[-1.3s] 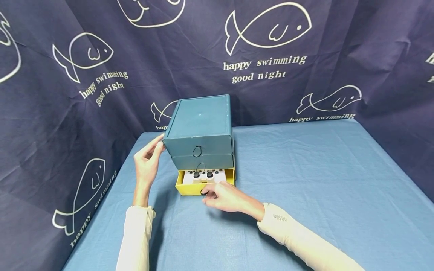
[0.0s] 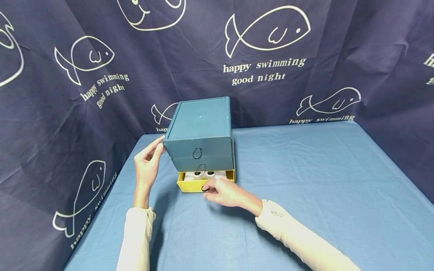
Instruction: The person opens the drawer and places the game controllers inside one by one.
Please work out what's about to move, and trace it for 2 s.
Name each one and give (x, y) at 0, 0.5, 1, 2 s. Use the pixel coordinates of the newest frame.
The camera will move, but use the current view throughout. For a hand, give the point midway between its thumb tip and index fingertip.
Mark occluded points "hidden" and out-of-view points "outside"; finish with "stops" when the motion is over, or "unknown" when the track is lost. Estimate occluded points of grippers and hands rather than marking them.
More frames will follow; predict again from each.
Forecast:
right hand: (207, 195) (208, 191) (208, 189) (209, 185)

